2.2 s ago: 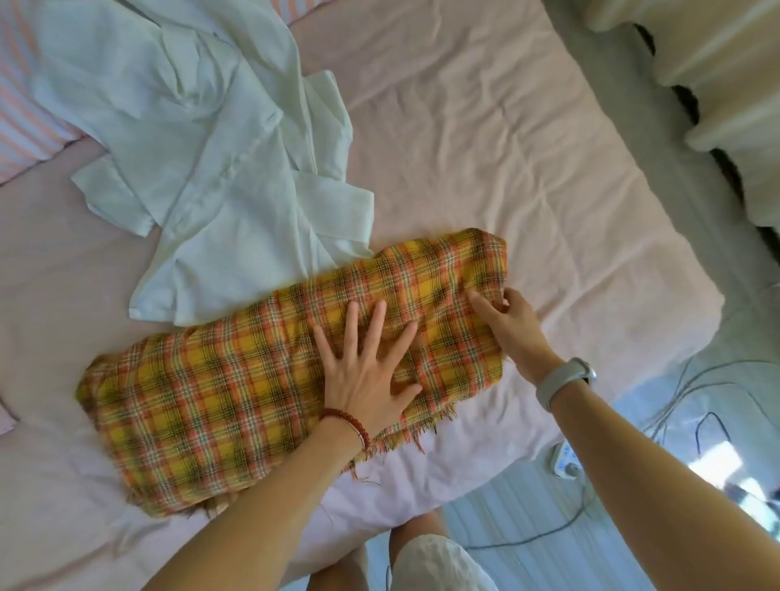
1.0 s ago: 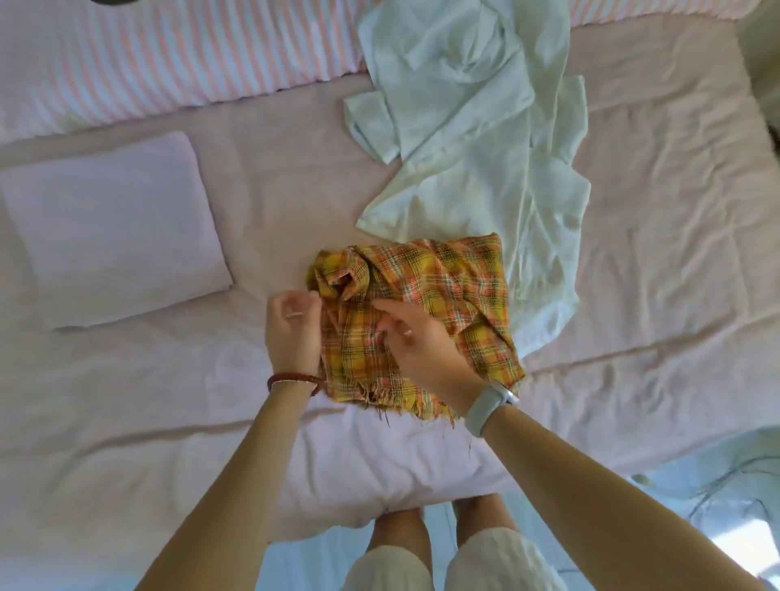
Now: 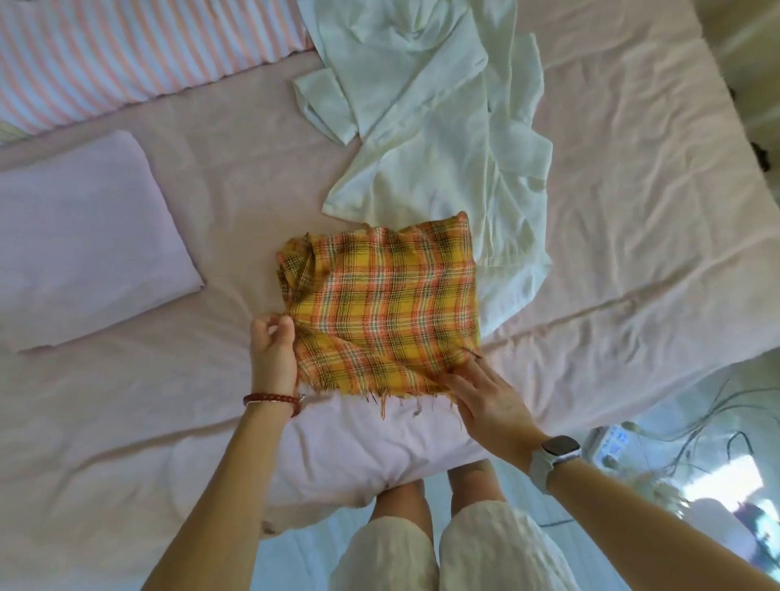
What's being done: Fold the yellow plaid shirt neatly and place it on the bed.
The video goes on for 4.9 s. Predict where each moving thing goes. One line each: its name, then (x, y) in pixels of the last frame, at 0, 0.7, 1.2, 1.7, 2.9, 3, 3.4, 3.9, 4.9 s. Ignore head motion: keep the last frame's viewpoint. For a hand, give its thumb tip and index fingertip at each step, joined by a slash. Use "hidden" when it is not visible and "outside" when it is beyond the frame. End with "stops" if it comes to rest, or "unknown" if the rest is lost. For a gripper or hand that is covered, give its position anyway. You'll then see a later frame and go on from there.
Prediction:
yellow plaid shirt: (383, 307) (392, 313) (387, 311) (384, 313) (378, 312) (378, 313) (376, 313) (386, 313) (331, 313)
left hand: (285, 314)/(289, 314) (420, 310)/(403, 258) (325, 317)/(323, 332) (285, 283)/(284, 294) (248, 258)/(264, 264) (245, 250)/(260, 259) (393, 290)/(392, 248) (328, 270)/(277, 248) (216, 288)/(209, 286)
right hand: (458, 392)/(447, 380) (500, 420)/(494, 413) (452, 332)/(442, 295) (436, 293)/(433, 259) (401, 281)/(401, 244) (403, 281)/(402, 242) (420, 330)/(441, 289) (454, 279)/(475, 255) (384, 264)/(407, 233)

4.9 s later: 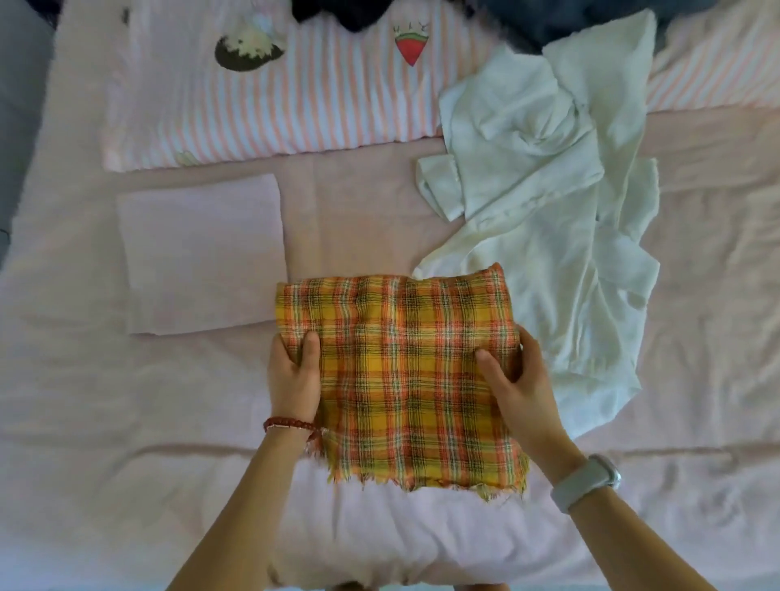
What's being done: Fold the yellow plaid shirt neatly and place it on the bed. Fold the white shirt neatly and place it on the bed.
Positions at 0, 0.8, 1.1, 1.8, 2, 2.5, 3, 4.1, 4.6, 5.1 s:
yellow plaid shirt: (405, 378) (189, 261) (212, 266) (186, 256) stops
white long-sleeved shirt: (555, 219) (555, 219) (555, 219) (555, 219) (555, 219) (513, 345) (498, 391) (547, 398) (535, 386) (644, 281)
left hand: (313, 328)/(308, 324) (177, 245)/(159, 208) (198, 274)/(186, 231) (395, 331)/(385, 291) (454, 320)/(438, 288) (546, 325)/(513, 266) (427, 408)/(428, 414) (470, 356)/(473, 367) (462, 296)/(445, 307) outside
right hand: (474, 349)/(499, 322) (206, 251)/(200, 213) (227, 261)/(230, 226) (503, 322)/(523, 290) (556, 293)/(598, 249) (585, 460)/(566, 457) (582, 382)/(562, 374) (524, 379)/(513, 329) (600, 227)/(585, 235) unknown

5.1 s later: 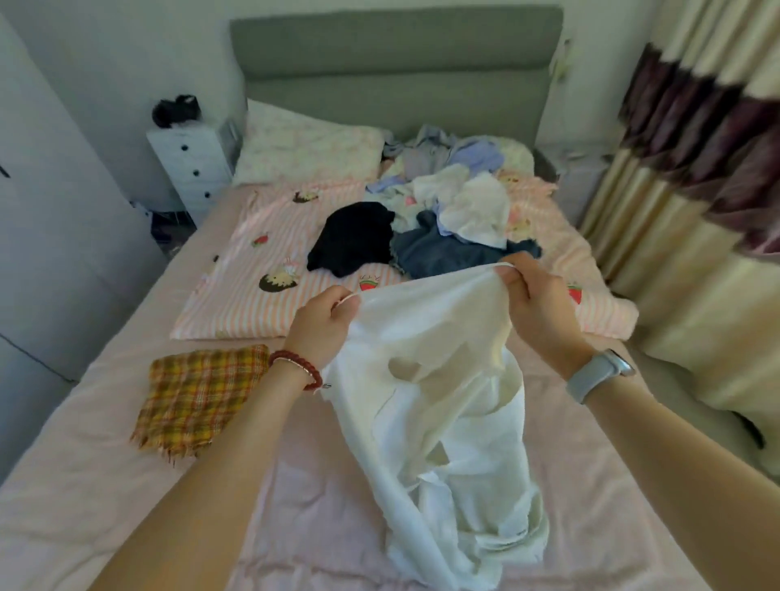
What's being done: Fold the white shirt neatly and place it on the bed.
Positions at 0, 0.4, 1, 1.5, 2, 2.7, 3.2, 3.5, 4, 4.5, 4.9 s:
white long-sleeved shirt: (439, 408) (471, 437) (356, 575) outside outside outside outside outside outside outside hidden
left hand: (353, 294)/(353, 310) (263, 197)/(212, 292) unknown
right hand: (504, 261)/(494, 263) outside/(740, 144) outside/(350, 589) (759, 467)/outside (760, 581)/(722, 571) outside outside outside outside outside unknown

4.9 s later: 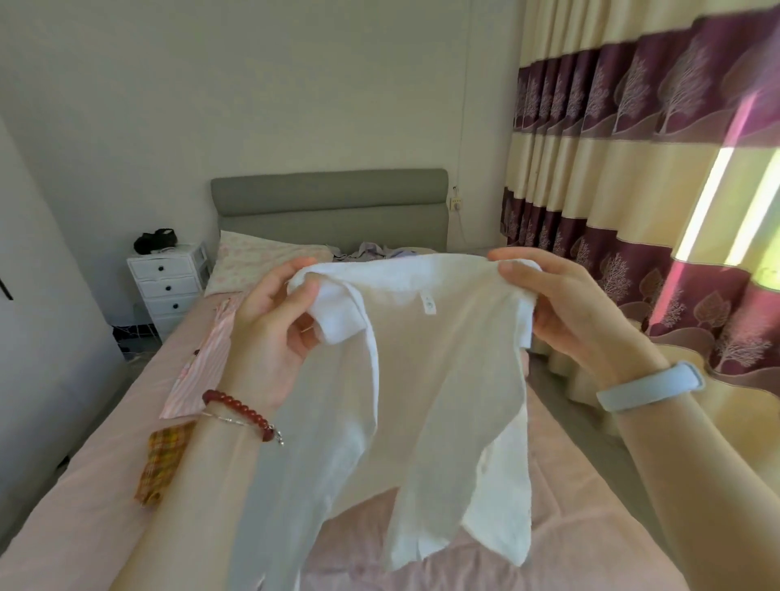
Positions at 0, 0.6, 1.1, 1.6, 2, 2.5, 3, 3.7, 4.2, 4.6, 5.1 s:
white long-sleeved shirt: (402, 402) (386, 368) (387, 431) (379, 437) (385, 437) (388, 436) (393, 467) (399, 463) (417, 442) (419, 439) (434, 420)
left hand: (314, 280)/(319, 259) (357, 290)/(360, 276) (357, 439)/(349, 433) (350, 532)/(345, 503) (372, 537)/(365, 518) (379, 522)/(376, 526) (409, 515)/(397, 510) (429, 444)/(425, 447) (457, 410)/(447, 411) (489, 432)/(481, 422) (494, 399)/(495, 400)
right hand: (497, 264)/(489, 254) (446, 277)/(444, 270) (426, 430)/(424, 424) (426, 520)/(420, 510) (443, 506)/(435, 488) (458, 499)/(442, 493) (471, 551)/(466, 545) (509, 444)/(511, 446) (564, 412)/(563, 418) (553, 432)/(554, 437) (551, 396)/(550, 402)

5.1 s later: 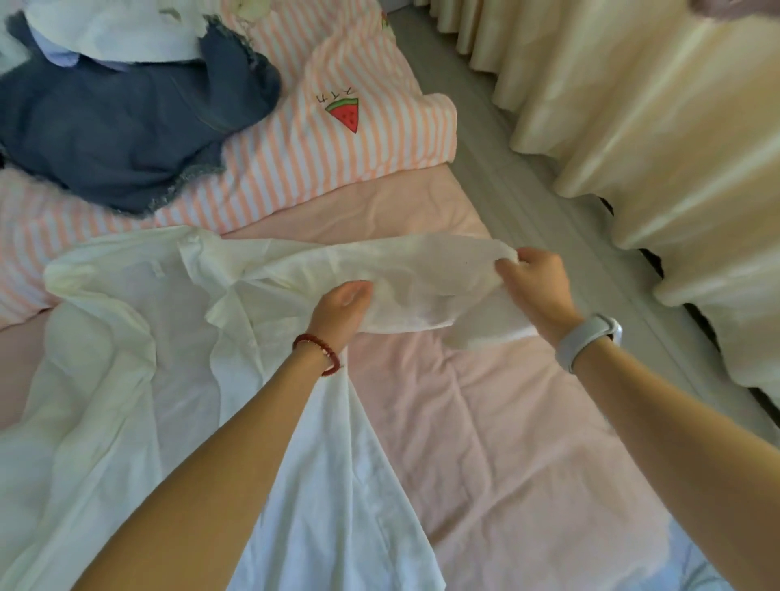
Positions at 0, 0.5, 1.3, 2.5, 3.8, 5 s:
white long-sleeved shirt: (213, 408) (196, 450) (199, 452) (205, 448) (186, 444) (220, 456)
left hand: (370, 286)/(375, 281) (280, 420)/(255, 406) (199, 508)/(212, 516) outside (118, 590)/(123, 572) outside
right hand: (501, 261)/(498, 276) (373, 399)/(375, 385) (252, 468)/(247, 452) outside/(331, 585) (188, 454)/(191, 432) outside

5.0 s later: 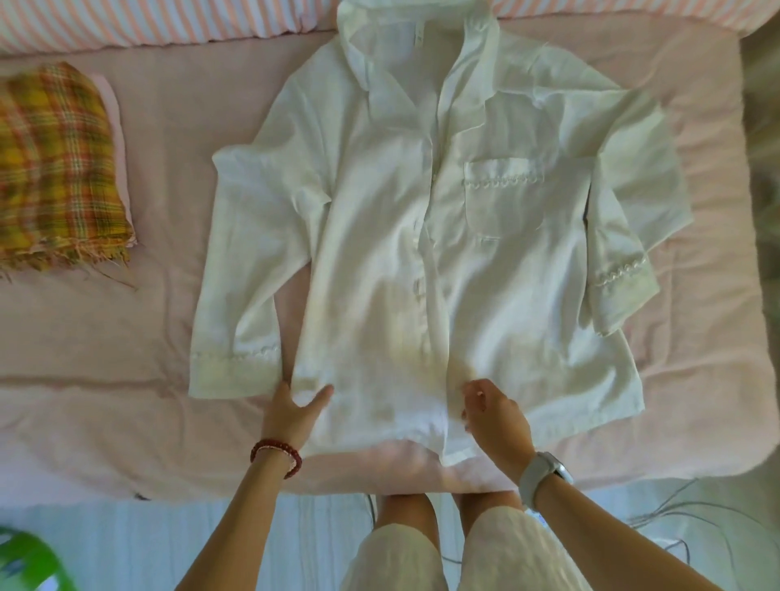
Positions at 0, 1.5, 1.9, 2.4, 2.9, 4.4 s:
white long-sleeved shirt: (433, 244) (465, 241) (424, 254) (413, 246) (419, 248) (410, 242)
left hand: (328, 386)/(302, 374) (412, 196)/(444, 228) (373, 266)/(361, 279) (402, 259)/(355, 246) (358, 274)/(367, 279) (338, 295)/(352, 293)
right hand: (468, 387)/(460, 394) (510, 286)/(490, 264) (523, 276)/(509, 270) (505, 186)/(507, 187) (575, 209)/(585, 202) (424, 237)/(415, 235)

